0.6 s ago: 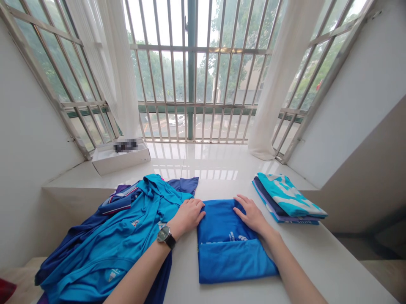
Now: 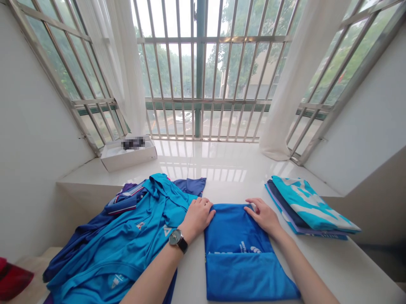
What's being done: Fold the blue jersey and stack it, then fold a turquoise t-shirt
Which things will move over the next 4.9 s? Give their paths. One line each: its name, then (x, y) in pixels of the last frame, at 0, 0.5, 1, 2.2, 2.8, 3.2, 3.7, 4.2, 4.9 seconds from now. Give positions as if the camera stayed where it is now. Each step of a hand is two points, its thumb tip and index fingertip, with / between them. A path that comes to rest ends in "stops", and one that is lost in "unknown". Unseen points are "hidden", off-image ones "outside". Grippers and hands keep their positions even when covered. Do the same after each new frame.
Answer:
blue jersey with printed lettering: (242, 251) (242, 250) (241, 250) (242, 250) (241, 251) (242, 251) (241, 251) (242, 252) (243, 262)
left hand: (215, 211)/(213, 207) (214, 209)/(213, 208) (214, 210)/(213, 207) (213, 207)/(214, 208) (215, 213)/(211, 208) (214, 213)/(213, 202) (213, 213)/(212, 208) (210, 211)/(212, 209) (207, 238)/(213, 239)
right hand: (245, 207)/(245, 202) (246, 207)/(246, 205) (246, 206)/(248, 207) (248, 206)/(251, 209) (244, 209)/(248, 210) (245, 211)/(249, 212) (248, 211)/(249, 208) (260, 221)/(252, 216) (264, 237)/(258, 238)

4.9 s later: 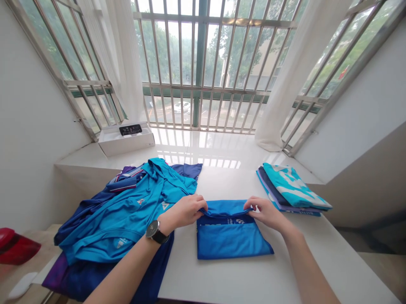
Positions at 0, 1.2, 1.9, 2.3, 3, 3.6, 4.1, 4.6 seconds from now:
blue jersey with printed lettering: (231, 230) (232, 227) (227, 220) (227, 220) (228, 221) (228, 222) (233, 221) (228, 216)
left hand: (201, 212)/(206, 212) (203, 223)/(204, 224) (205, 212)/(205, 213) (204, 210)/(205, 211) (209, 218)/(207, 217) (211, 226)/(207, 223) (220, 229)/(223, 223) (213, 221)/(218, 216)
right hand: (250, 212)/(246, 212) (245, 209)/(243, 212) (232, 210)/(229, 204) (237, 205)/(232, 204) (239, 209)/(234, 209) (240, 211)/(235, 211) (256, 193)/(259, 202) (249, 200)/(249, 202)

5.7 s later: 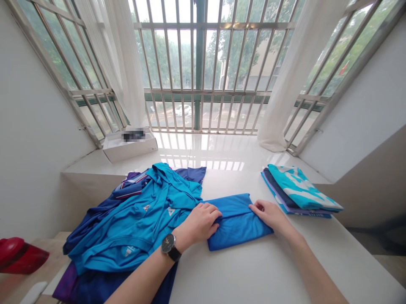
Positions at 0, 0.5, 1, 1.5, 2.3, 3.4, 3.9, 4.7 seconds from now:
blue jersey with printed lettering: (237, 220) (236, 220) (232, 221) (232, 221) (230, 220) (229, 218) (231, 217) (240, 232)
left hand: (219, 226)/(222, 218) (218, 225)/(218, 220) (216, 222)/(215, 222) (227, 223)/(222, 215) (232, 232)/(230, 208) (223, 226)/(216, 201) (227, 222)/(222, 200) (226, 229)/(231, 214)
right hand: (250, 204)/(257, 213) (252, 203)/(256, 207) (236, 211)/(238, 197) stops

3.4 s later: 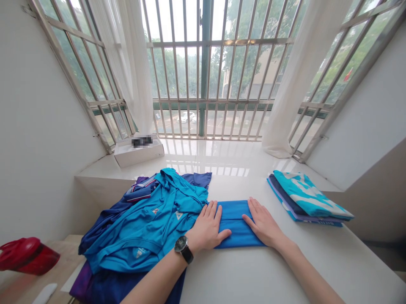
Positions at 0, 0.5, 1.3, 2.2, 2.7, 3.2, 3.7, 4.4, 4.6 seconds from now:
blue jersey with printed lettering: (236, 224) (237, 223) (247, 238) (251, 278) (253, 294) outside (253, 268) (244, 248) (240, 243)
left hand: (230, 231)/(223, 206) (234, 227)/(229, 205) (233, 234)/(237, 219) outside outside outside (258, 219)/(248, 221) (238, 231)/(229, 209) (238, 237)/(228, 212)

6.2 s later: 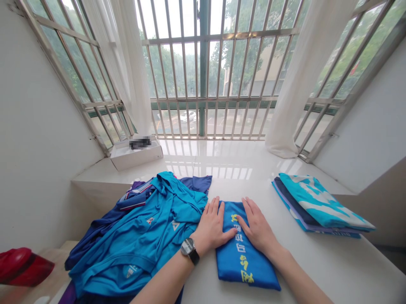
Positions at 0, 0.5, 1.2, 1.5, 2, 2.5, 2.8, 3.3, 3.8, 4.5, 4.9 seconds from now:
blue jersey with printed lettering: (242, 243) (242, 243) (244, 239) (245, 239) (246, 239) (246, 241) (246, 240) (246, 241) (248, 271) outside outside
left hand: (238, 230)/(225, 203) (257, 263)/(242, 222) (262, 279)/(254, 236) (267, 288)/(262, 255) outside/(277, 277) outside/(284, 284) outside/(282, 282) (272, 298)/(279, 285) outside outside outside
right hand: (238, 216)/(240, 201) (237, 220)/(233, 206) (240, 214)/(235, 203) (237, 219)/(231, 207) (236, 223)/(231, 207) (235, 223)/(231, 208) (236, 226)/(231, 207) (235, 227)/(230, 208) (256, 259)/(249, 238) outside outside

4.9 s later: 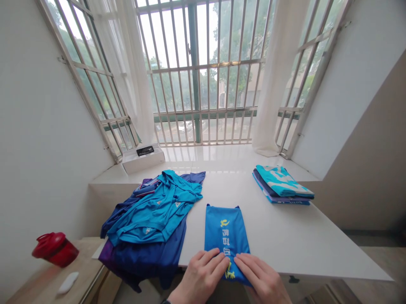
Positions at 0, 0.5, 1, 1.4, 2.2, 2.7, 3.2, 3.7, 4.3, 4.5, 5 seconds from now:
blue jersey with printed lettering: (227, 242) (231, 242) (231, 231) (233, 240) (285, 170) (284, 172) (285, 172) (284, 172) (281, 175) stops
left hand: (223, 272)/(230, 261) (235, 269)/(238, 259) (230, 239)/(231, 238) (237, 255)/(235, 253) (290, 185)/(290, 187) (296, 186)/(296, 188) (296, 187)/(297, 188) (300, 189)/(297, 188) (304, 203)/(303, 186) (305, 206)/(303, 186) (307, 207)/(305, 185)
right hand: (245, 275)/(233, 261) (242, 275)/(236, 261) (258, 253)/(224, 267) (242, 219)/(223, 235) (283, 160)/(278, 162) unknown

